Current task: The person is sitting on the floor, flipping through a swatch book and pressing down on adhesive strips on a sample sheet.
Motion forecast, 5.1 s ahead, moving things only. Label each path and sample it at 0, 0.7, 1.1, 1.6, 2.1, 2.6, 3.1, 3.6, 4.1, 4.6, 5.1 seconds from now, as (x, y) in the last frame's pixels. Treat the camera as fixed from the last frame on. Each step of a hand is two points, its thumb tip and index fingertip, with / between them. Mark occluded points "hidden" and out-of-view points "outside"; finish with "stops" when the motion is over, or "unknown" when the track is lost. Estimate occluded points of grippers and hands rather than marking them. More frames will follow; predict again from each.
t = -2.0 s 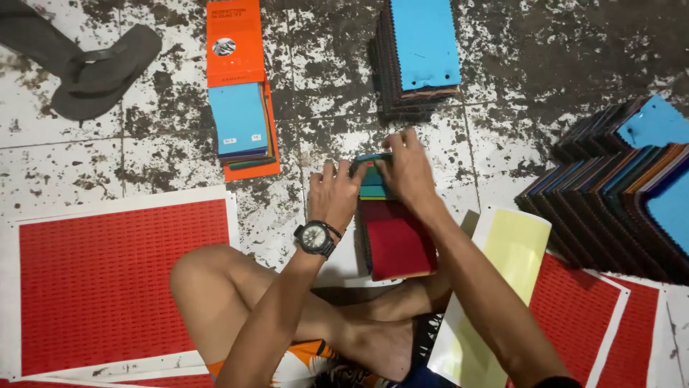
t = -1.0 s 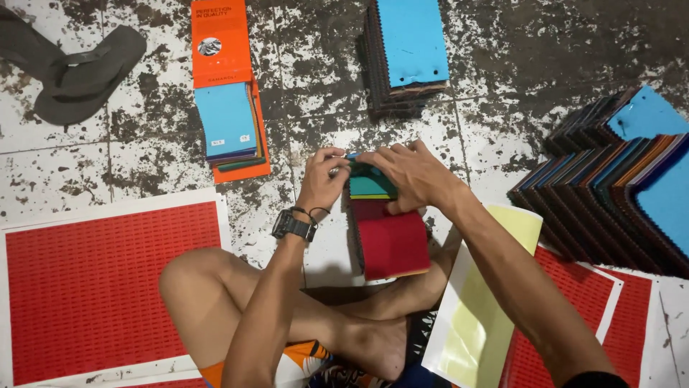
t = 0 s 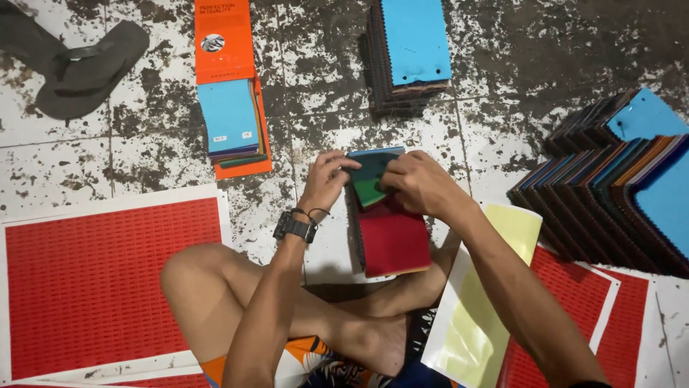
red sticker sheet with wide yellow band: (533, 293) (533, 293) (533, 293) (533, 293) (533, 293) (533, 293) (533, 293) (533, 293) (533, 293) (533, 293) (547, 323)
left hand: (343, 177)/(359, 164) (359, 172)/(360, 168) (353, 163)/(356, 168) (360, 172)/(353, 166) (356, 181)/(362, 172) (358, 183)/(361, 173) (378, 214)/(355, 204) (376, 224)/(351, 205) (371, 217)/(346, 201) (360, 221)/(341, 201) (404, 248)/(376, 213)
right hand: (399, 190)/(387, 187) (389, 172)/(381, 171) (386, 173)/(386, 175) (391, 168)/(380, 157) (394, 200)/(393, 195) (404, 260)/(400, 255) (430, 224)/(432, 210) (410, 219)/(417, 198) (402, 224)/(416, 205) (402, 222)/(413, 203) (485, 286)/(534, 261)

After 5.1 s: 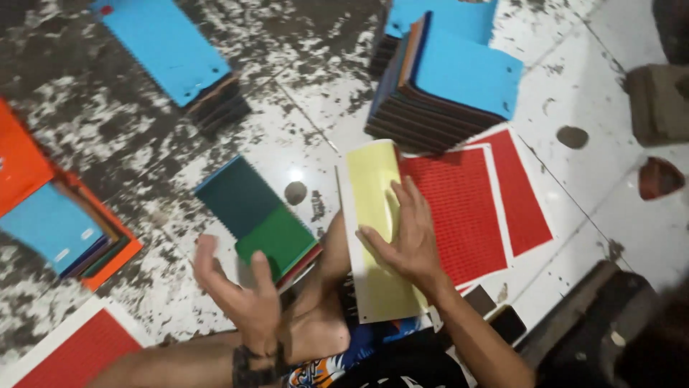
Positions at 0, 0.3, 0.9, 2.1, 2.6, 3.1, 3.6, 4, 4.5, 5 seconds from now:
red sticker sheet with wide yellow band: (431, 224) (440, 219) (449, 215) (458, 224) (460, 225) (481, 214) (468, 218) (480, 207) stops
red sticker sheet with narrow yellow patch: (521, 194) (521, 194) (521, 194) (376, 253) (385, 262) (391, 259) (388, 264) (399, 268) (403, 272) (402, 273)
left hand: (253, 254)/(213, 239) (353, 229)/(343, 206) (398, 183)/(390, 184) (360, 255)/(359, 232) (374, 262)/(366, 228) (396, 255)/(378, 230) (401, 246)/(367, 216) (403, 249)/(380, 211) (410, 251)/(389, 218) (415, 253)/(392, 221)
right hand: (362, 230)/(391, 182) (393, 230)/(418, 190) (429, 219)/(424, 189) (425, 245)/(434, 201) (408, 241)/(416, 203) (419, 223)/(414, 205) (396, 207)/(390, 195) (365, 187)/(377, 172) (366, 184)/(375, 177) (362, 183)/(370, 175)

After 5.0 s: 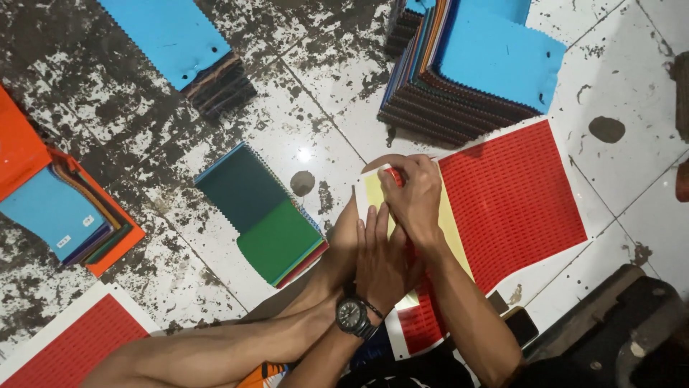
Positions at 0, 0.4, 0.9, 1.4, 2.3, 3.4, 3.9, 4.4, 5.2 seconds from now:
left hand: (429, 253)/(405, 218) (424, 253)/(403, 222) (390, 220)/(384, 209) (395, 204)/(371, 174) (399, 206)/(381, 167) (396, 200)/(360, 168) (405, 206)/(367, 171) (393, 207)/(366, 167) (398, 197)/(353, 160)
right hand: (375, 175)/(384, 166) (380, 171)/(385, 172) (400, 193)/(394, 178) (396, 171)/(401, 160) (414, 209)/(407, 173) (388, 180)/(400, 172) (384, 179)/(391, 181) (411, 192)/(405, 187) (390, 186)/(395, 182)

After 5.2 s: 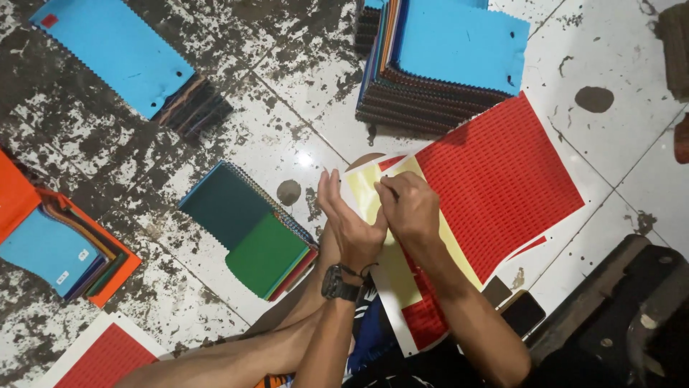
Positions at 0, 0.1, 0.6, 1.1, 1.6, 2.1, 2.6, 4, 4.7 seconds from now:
fabric swatch book: (248, 230) (248, 230) (248, 230) (248, 230) (248, 230) (248, 230) (248, 230) (260, 228) (267, 225)
red sticker sheet with narrow yellow patch: (401, 264) (398, 264) (400, 262) (399, 264) (404, 259) (348, 245) stops
left hand: (384, 198)/(333, 167) (384, 200)/(331, 167) (385, 198)/(337, 168) (385, 196)/(341, 167) (378, 202)/(334, 176) (331, 244)/(282, 209) (129, 275)/(177, 244) (203, 241)/(196, 213) (190, 242)/(173, 213)
right hand: (377, 187)/(382, 181) (376, 184)/(384, 177) (375, 186)/(385, 178) (378, 185)/(383, 181) (387, 192)/(380, 185) (342, 236)/(341, 224) (196, 243)/(189, 239) (213, 198)/(220, 196) (213, 187)/(216, 187)

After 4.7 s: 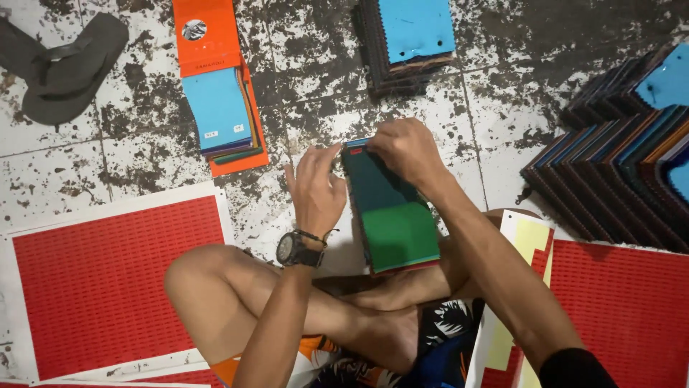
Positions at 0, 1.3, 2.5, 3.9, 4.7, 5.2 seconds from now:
left hand: (331, 177)/(339, 145) (328, 172)/(341, 157) (320, 172)/(324, 141) (351, 161)/(340, 140) (327, 153)/(309, 131) (307, 153)/(305, 137)
right hand: (371, 145)/(374, 147) (367, 154)/(366, 157) (372, 149)/(376, 153) (371, 156)/(370, 160) (377, 148)/(380, 151) (383, 156)/(391, 162)

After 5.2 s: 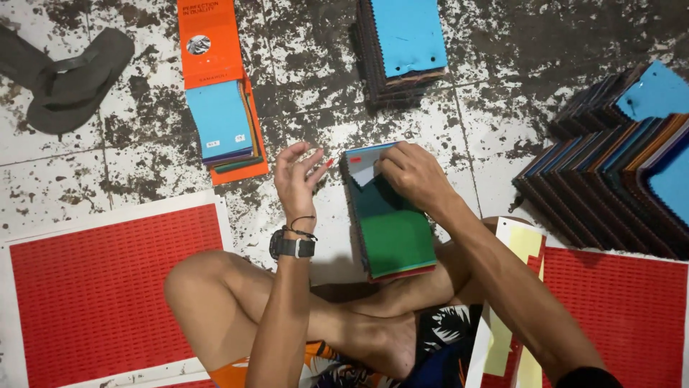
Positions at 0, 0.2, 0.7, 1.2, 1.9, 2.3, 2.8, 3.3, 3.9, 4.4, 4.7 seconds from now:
left hand: (305, 160)/(303, 145) (309, 160)/(306, 147) (313, 161)/(308, 151) (313, 155)/(318, 140) (331, 170)/(335, 160) (337, 185)/(347, 169) (346, 183)/(358, 163) (327, 181)/(337, 167) (333, 182)/(347, 164) (339, 181)/(352, 166) (376, 213)/(346, 190)
right hand: (378, 163)/(386, 170) (373, 160)/(373, 157) (373, 157)/(375, 154) (369, 186)/(369, 176) (365, 166)/(364, 167) (362, 162)/(366, 166) (375, 158)/(372, 142) (376, 157)/(379, 162) (384, 168)/(379, 155) (414, 259)/(408, 255) (402, 274)/(397, 262)

